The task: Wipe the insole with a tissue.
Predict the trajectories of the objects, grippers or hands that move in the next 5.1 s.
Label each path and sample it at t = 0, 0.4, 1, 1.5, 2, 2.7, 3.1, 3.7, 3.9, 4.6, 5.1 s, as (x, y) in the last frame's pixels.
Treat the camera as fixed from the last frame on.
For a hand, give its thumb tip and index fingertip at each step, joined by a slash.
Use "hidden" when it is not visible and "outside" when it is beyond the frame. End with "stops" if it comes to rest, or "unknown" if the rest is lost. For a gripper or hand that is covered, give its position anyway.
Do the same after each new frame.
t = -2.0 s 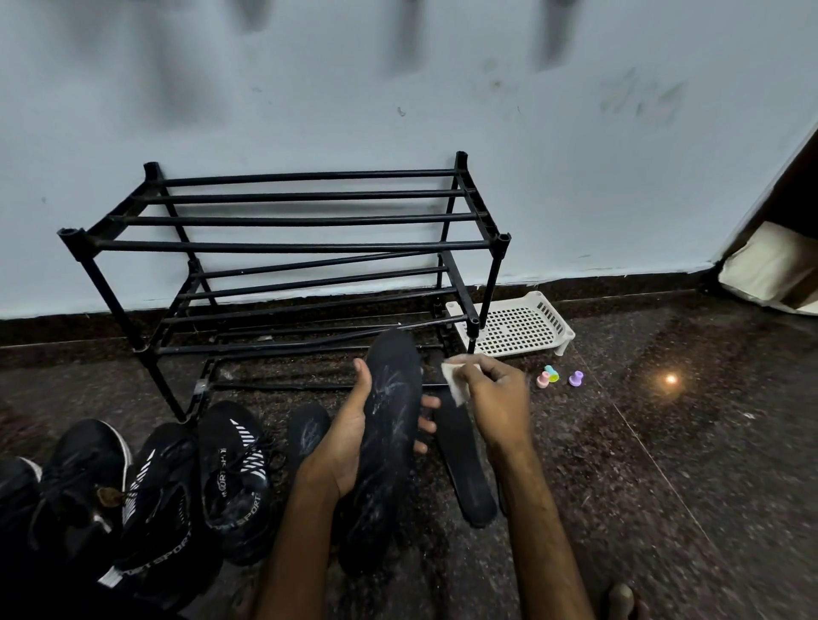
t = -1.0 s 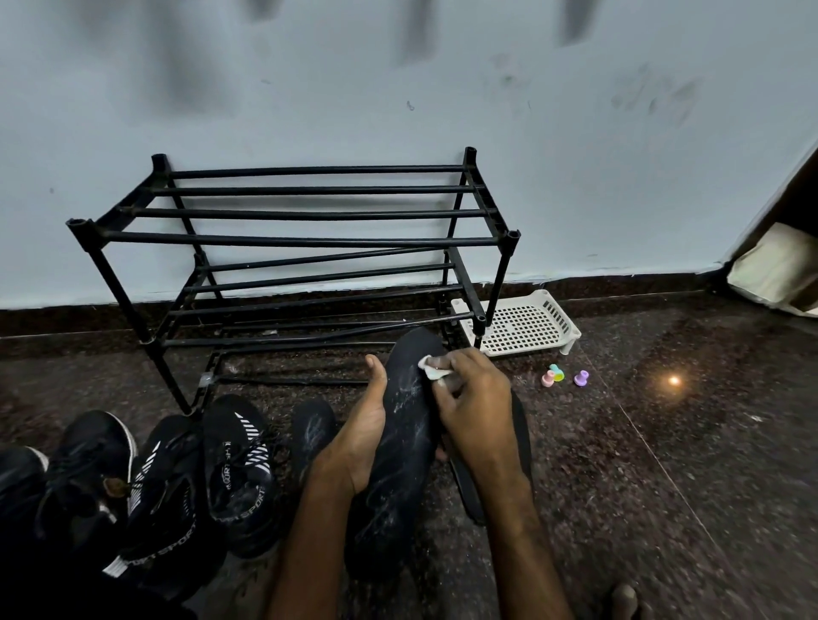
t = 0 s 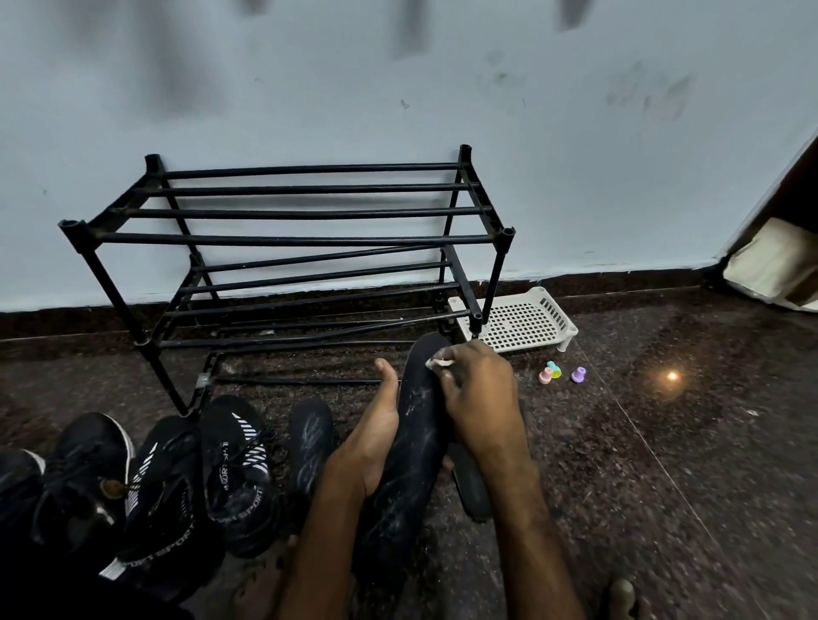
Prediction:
folded white tissue: (440, 363) (416, 365) (453, 349) (459, 350) (423, 358) (467, 384) (442, 387) (436, 370) (440, 377) (447, 383) (448, 348)
left hand: (380, 356)/(457, 380) (379, 356)/(456, 377) (387, 357)/(477, 387) (404, 361)/(477, 395) (392, 357)/(459, 381) (371, 356)/(444, 383) (378, 357)/(445, 387) (382, 358)/(447, 387) (383, 362)/(451, 391) (384, 359)/(457, 387) (385, 357)/(461, 391)
right hand: (442, 365)/(438, 350) (413, 370)/(407, 358) (456, 357)/(452, 340) (455, 358)/(455, 344) (427, 367)/(420, 350) (469, 398)/(467, 381) (445, 398)/(439, 384) (440, 383)/(431, 367) (443, 385)/(433, 372) (447, 386)/(439, 377) (453, 359)/(446, 342)

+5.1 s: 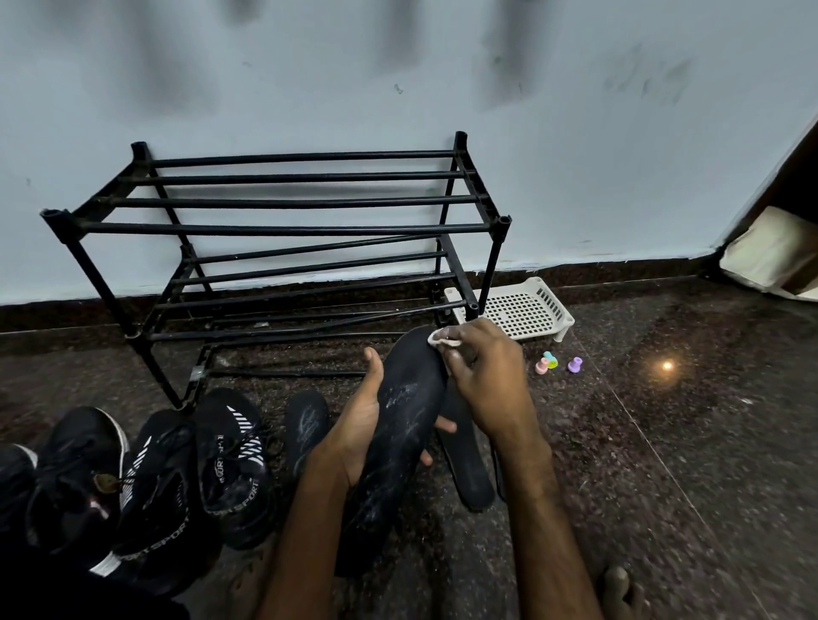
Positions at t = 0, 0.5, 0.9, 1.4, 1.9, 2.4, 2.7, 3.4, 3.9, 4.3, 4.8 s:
black insole: (391, 447) (394, 446) (393, 450) (390, 435) (401, 413) (403, 413) (409, 416) (409, 419) (420, 415) (426, 420) (415, 419)
folded white tissue: (444, 339) (437, 357) (429, 374) (479, 358) (461, 360) (437, 374) (430, 365) (415, 371) (440, 354) (439, 349) (439, 368)
left hand: (379, 348)/(456, 381) (382, 348)/(454, 377) (381, 350)/(454, 379) (361, 342)/(437, 353) (358, 346)/(440, 360) (377, 347)/(447, 374) (385, 351)/(455, 376) (384, 354)/(447, 372) (393, 357)/(457, 376) (409, 360)/(462, 378) (401, 355)/(461, 381)
right hand: (448, 349)/(441, 332) (437, 364)/(430, 353) (428, 376)/(420, 367) (471, 363)/(473, 354) (440, 348)/(443, 355) (437, 381)/(431, 371) (427, 368)/(424, 358) (405, 373)/(403, 363) (435, 357)/(433, 347) (433, 352)/(432, 341) (433, 371)/(427, 362)

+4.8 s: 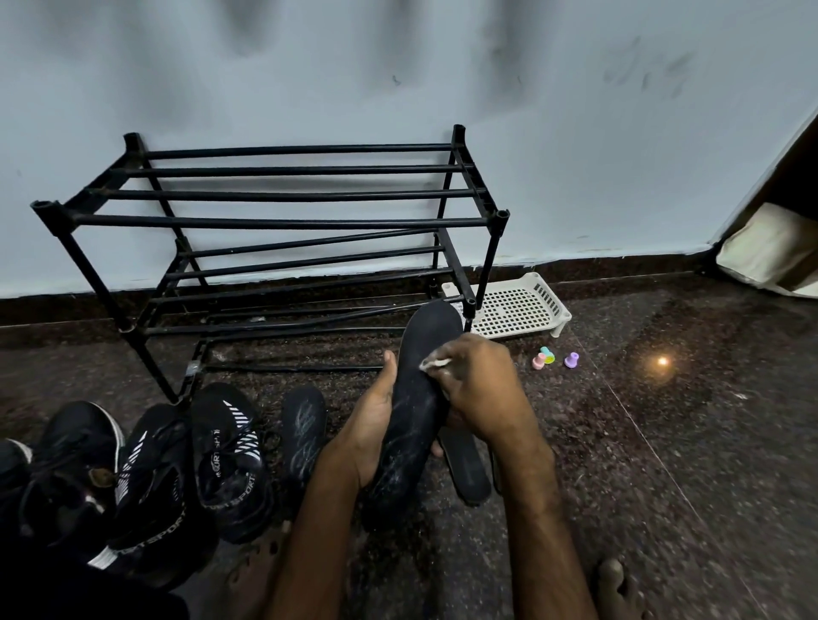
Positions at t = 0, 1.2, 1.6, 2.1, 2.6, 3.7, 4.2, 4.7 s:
black insole: (412, 414) (413, 414) (413, 419) (417, 417) (419, 423) (425, 415) (429, 421) (424, 415)
folded white tissue: (436, 363) (447, 348) (428, 371) (473, 327) (466, 336) (457, 369) (482, 311) (464, 359)
left hand: (398, 350)/(458, 376) (398, 348)/(459, 378) (401, 351)/(464, 376) (404, 349)/(470, 382) (406, 353)/(471, 389) (413, 349)/(471, 383) (419, 353)/(485, 394) (412, 348)/(478, 385)
right hand: (430, 366)/(424, 357) (449, 358)/(440, 345) (424, 374)/(419, 366) (473, 337)/(468, 323) (470, 344)/(460, 329) (449, 374)/(446, 365) (480, 320)/(478, 304) (456, 368)/(452, 359)

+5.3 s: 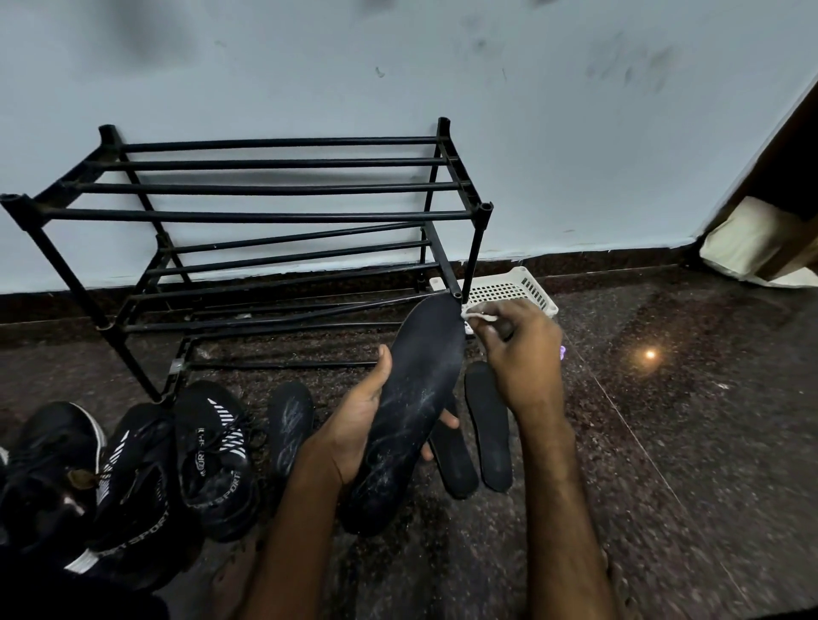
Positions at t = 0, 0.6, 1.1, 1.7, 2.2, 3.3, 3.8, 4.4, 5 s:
black insole: (406, 412) (376, 400) (382, 375) (392, 368) (408, 377) (411, 384) (409, 390) (405, 393) (399, 394)
folded white tissue: (481, 317) (444, 395) (426, 394) (414, 365) (437, 343) (417, 343) (434, 361) (422, 367) (430, 374)
left hand: (391, 345)/(457, 377) (327, 343)/(396, 345) (338, 338)/(403, 342) (363, 335)/(417, 349) (388, 343)/(442, 365) (385, 344)/(447, 367) (384, 346)/(446, 378) (381, 348)/(446, 380) (380, 351)/(442, 383)
right hand: (476, 324)/(475, 308) (435, 369)/(435, 396) (411, 378)/(405, 387) (409, 368)/(410, 362) (433, 348)/(435, 339) (412, 349)/(410, 337) (423, 364)/(421, 359) (414, 369)/(412, 363) (422, 381)/(415, 374)

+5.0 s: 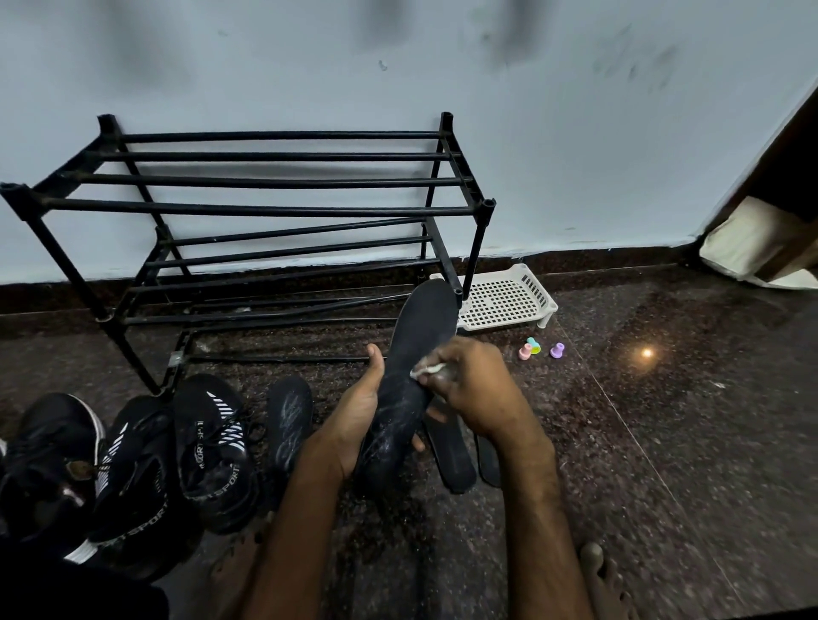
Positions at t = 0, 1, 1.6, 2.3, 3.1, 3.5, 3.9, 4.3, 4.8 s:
black insole: (400, 389) (408, 392) (408, 392) (400, 399) (401, 396) (401, 404) (394, 388) (396, 382) (400, 360)
folded white tissue: (431, 369) (418, 346) (434, 361) (424, 334) (438, 328) (445, 321) (461, 343) (452, 367) (451, 340)
left hand: (381, 346)/(444, 379) (400, 352)/(448, 379) (399, 351)/(450, 386) (397, 354)/(443, 393) (397, 349)/(446, 389) (403, 355)/(450, 397) (363, 338)/(426, 366) (366, 337)/(426, 376) (381, 337)/(423, 355)
right hand: (423, 376)/(416, 369) (415, 353)/(411, 344) (428, 367)/(422, 363) (421, 341)/(414, 331) (435, 334)/(429, 326) (439, 329)/(437, 319) (447, 335)/(449, 330) (437, 362)/(436, 353) (439, 342)/(439, 335)

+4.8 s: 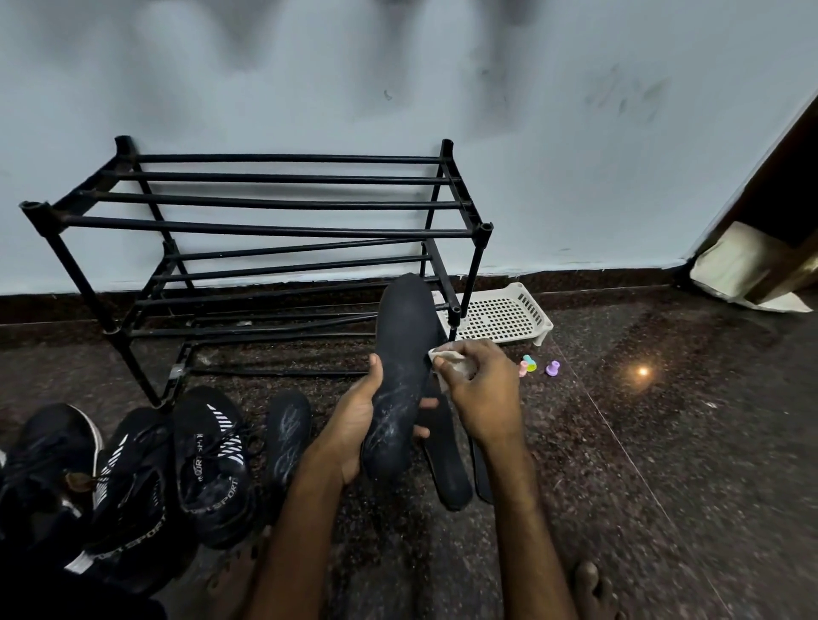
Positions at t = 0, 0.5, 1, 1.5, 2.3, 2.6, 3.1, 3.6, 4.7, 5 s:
black insole: (400, 377) (402, 377) (405, 378) (410, 390) (408, 395) (401, 389) (397, 384) (395, 370) stops
folded white tissue: (449, 358) (426, 370) (433, 370) (411, 367) (410, 371) (409, 377) (407, 365) (421, 372) (425, 377) (425, 380)
left hand: (382, 354)/(422, 372) (385, 358)/(431, 380) (386, 358)/(439, 382) (376, 356)/(446, 384) (364, 355)/(448, 393) (350, 349)/(437, 373) (359, 348)/(430, 376) (372, 347)/(422, 375) (383, 353)/(428, 377) (380, 353)/(427, 375)
right hand: (437, 360)/(438, 353) (426, 375)/(422, 365) (426, 372)/(424, 364) (406, 370)/(400, 360) (407, 374)/(402, 367) (401, 380)/(399, 374) (404, 370)/(400, 362) (417, 378)/(410, 371) (421, 382)/(412, 377) (421, 389)/(415, 379)

